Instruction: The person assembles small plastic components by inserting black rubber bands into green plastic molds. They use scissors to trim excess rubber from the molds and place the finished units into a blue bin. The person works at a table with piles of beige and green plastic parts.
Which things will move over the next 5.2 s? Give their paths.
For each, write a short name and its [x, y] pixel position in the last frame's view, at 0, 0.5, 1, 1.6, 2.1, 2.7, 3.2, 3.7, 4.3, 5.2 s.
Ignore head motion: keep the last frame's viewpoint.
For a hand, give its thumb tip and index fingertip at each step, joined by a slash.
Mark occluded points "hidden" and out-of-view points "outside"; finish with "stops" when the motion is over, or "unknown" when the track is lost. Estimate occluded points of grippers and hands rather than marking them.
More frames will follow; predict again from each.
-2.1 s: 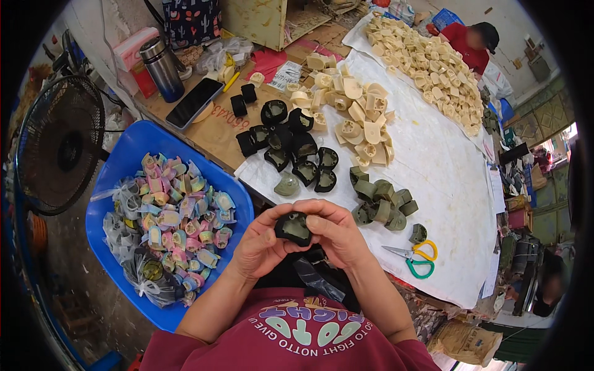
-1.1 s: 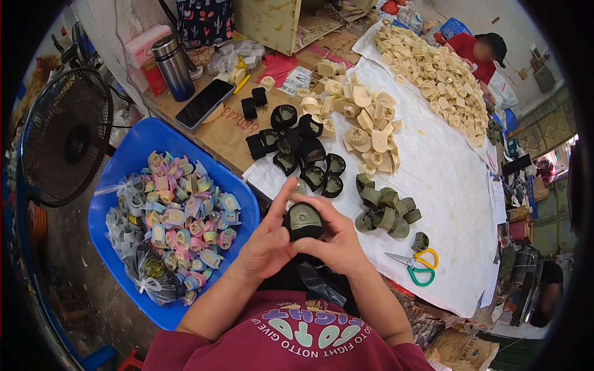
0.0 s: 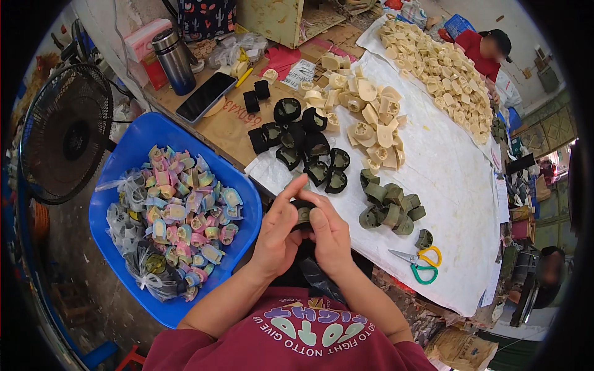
green plastic mold wrapped in black: [302, 215] [232, 135] [248, 119] stops
black strip: hidden hidden hidden hidden [321, 259] [324, 255] [324, 262] [329, 264] [378, 271] [337, 243]
bundle of black strips: [320, 280] [320, 280] [319, 276] [330, 278] [322, 265] [324, 267] [320, 266] [323, 266] [323, 272] hidden
left hand: [293, 208]/[303, 182] [232, 128]/[234, 123] [229, 122]/[220, 105] [301, 251]/[306, 251] [313, 250]/[321, 245] [320, 262]/[327, 253] [315, 257]/[322, 251] [316, 253]/[325, 249] [307, 266]/[306, 251] [334, 230]/[336, 226]
right hand: [313, 211]/[301, 197] [326, 190]/[319, 180] [324, 261]/[326, 257] [330, 268]/[329, 251] [340, 297]/[334, 291] [329, 256]/[329, 257] [336, 253]/[330, 255] [338, 248]/[337, 246] [403, 253]/[403, 255] [343, 267]/[340, 269]

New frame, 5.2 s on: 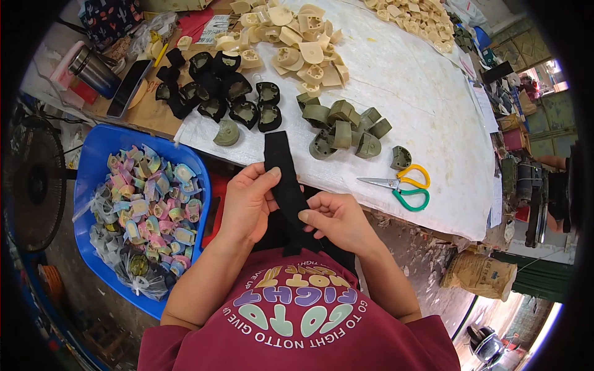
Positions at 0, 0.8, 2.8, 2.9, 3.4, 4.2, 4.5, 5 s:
black strip: [287, 185] [259, 187] [260, 231] [260, 231] [261, 233] [262, 242] [246, 234] [288, 206]
scissors with yellow and green handles: [397, 185] [397, 185] [308, 226] [308, 225] [308, 229] [302, 231] [322, 223] [382, 181]
left hand: [277, 170]/[281, 166] [246, 161]/[248, 159] [263, 224]/[264, 220] [262, 223]/[264, 219] [265, 224]/[265, 222] [267, 229]/[268, 227] [244, 219]/[247, 216] [280, 200]/[280, 189]
right hand: [302, 211]/[303, 214] [398, 191]/[396, 179] [314, 252]/[325, 220] [312, 255]/[321, 220] [313, 259]/[327, 228] [303, 252]/[318, 229] [329, 243]/[336, 216] [395, 191]/[401, 176]

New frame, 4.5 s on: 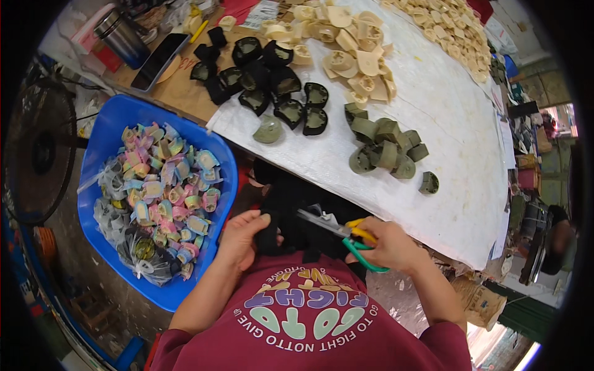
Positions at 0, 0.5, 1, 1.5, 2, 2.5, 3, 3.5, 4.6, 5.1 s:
green plastic mold: [268, 130] [268, 130] [268, 130] [268, 130] [268, 130] [268, 130] [268, 130] [252, 140] [312, 189] [312, 197]
black strip: [268, 235] [318, 215] [321, 216] [331, 205] [328, 208] [343, 221] [441, 267] [347, 217] [320, 214] [326, 218]
scissors with yellow and green handles: [345, 234] [408, 201] [399, 203] [405, 204] stops
small dark green plastic mold: [429, 183] [431, 182] [424, 167] stops
left hand: [269, 219]/[272, 217] [313, 208]/[313, 195] [317, 206]/[316, 196] [324, 212]/[330, 196] [321, 214]/[325, 204] [308, 207]/[305, 204] [288, 199]/[270, 179] [265, 159]/[249, 132] [303, 197]/[308, 164] [310, 215]/[314, 169]
right hand: [351, 255]/[360, 229] [418, 213]/[427, 200] [420, 205]/[429, 192] [338, 208]/[337, 205] [335, 207]/[331, 209] [386, 237]/[381, 231] [458, 258]/[451, 256] [345, 203]/[339, 187] [333, 204]/[339, 161] [335, 203]/[340, 163]

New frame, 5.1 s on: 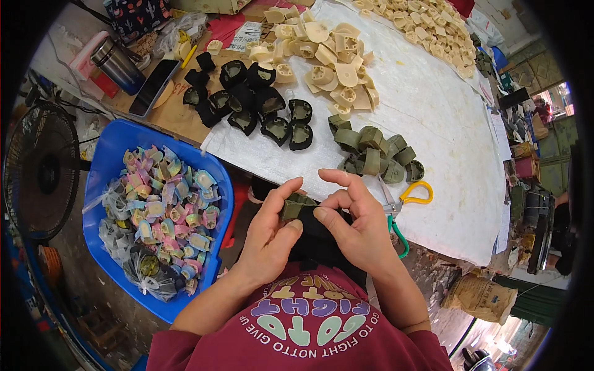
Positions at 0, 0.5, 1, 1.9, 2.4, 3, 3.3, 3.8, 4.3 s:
green plastic mold: [298, 208] [292, 203] [307, 209] [325, 226] [311, 212] [310, 208] [315, 224] [319, 222] [308, 219]
black strip: [314, 227] [318, 209] [345, 223] [347, 211] [341, 209] [334, 215] [333, 227] [333, 230] [315, 214]
left hand: [299, 225]/[300, 182] [300, 217]/[270, 164] [312, 224]/[302, 185] [324, 248]/[314, 194] [321, 236]/[306, 199] [319, 231]/[306, 202] [321, 246]/[314, 216] [321, 245]/[317, 201] [313, 239]/[313, 198]
right hand: [321, 212]/[323, 174] [312, 247]/[313, 217] [334, 228]/[334, 212] [344, 213]/[335, 208] [333, 210]/[335, 196] [326, 219]/[333, 202] [333, 215]/[334, 206] [331, 223]/[331, 216] [315, 235]/[317, 220]

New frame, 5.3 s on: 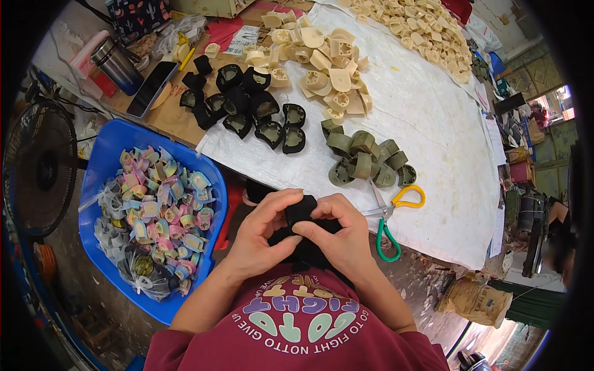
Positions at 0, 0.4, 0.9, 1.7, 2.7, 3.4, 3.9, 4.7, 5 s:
green plastic mold: [300, 214] [300, 219] [290, 212] [284, 229] [276, 240] [267, 244] [298, 229] [285, 226] [290, 215]
black strip: [302, 212] [301, 212] [286, 210] [287, 229] [278, 240] [268, 243] [298, 221] [286, 223] [290, 214]
scissors with yellow and green handles: [387, 212] [387, 212] [387, 213] [328, 246] [320, 250] [362, 235] [381, 203] stops
left hand: [300, 239]/[299, 196] [301, 237]/[303, 201] [282, 208]/[292, 203] [285, 237]/[290, 237] [279, 244]/[285, 242] [270, 246]/[274, 240] [299, 249]/[299, 204] [290, 238]/[292, 201] [289, 236]/[288, 196]
right hand: [300, 227]/[315, 218] [307, 234]/[319, 228] [394, 243]/[408, 202] [335, 282]/[341, 237] [328, 283]/[335, 249] [369, 255]/[373, 227] [328, 250]/[331, 228] [290, 230]/[300, 222] [298, 224]/[306, 199]

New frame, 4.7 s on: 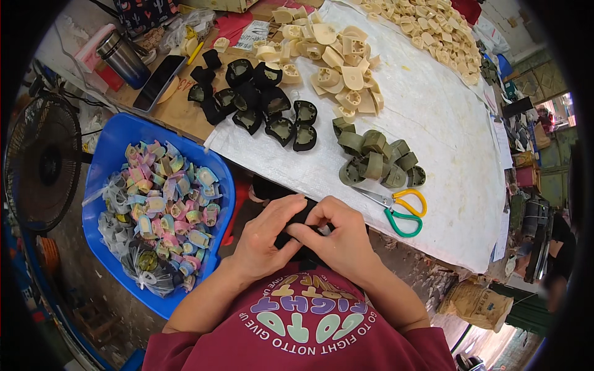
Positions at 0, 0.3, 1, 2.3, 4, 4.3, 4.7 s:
green plastic mold: [295, 225] [300, 214] [307, 223] [310, 201] [309, 210] stops
black strip: [296, 223] [300, 213] [307, 222] [306, 203] [304, 212] [302, 211] [300, 218]
left hand: [299, 237]/[303, 200] [299, 235]/[299, 195] [298, 231]/[303, 197] [315, 219]/[311, 177] [313, 231]/[302, 180] [306, 232]/[297, 180] [286, 228]/[293, 181]
right hand: [300, 229]/[310, 222] [308, 223]/[317, 198] [312, 226]/[306, 205] [333, 181]/[305, 175] [325, 188]/[307, 180] [319, 198]/[303, 178] [318, 219]/[301, 182]

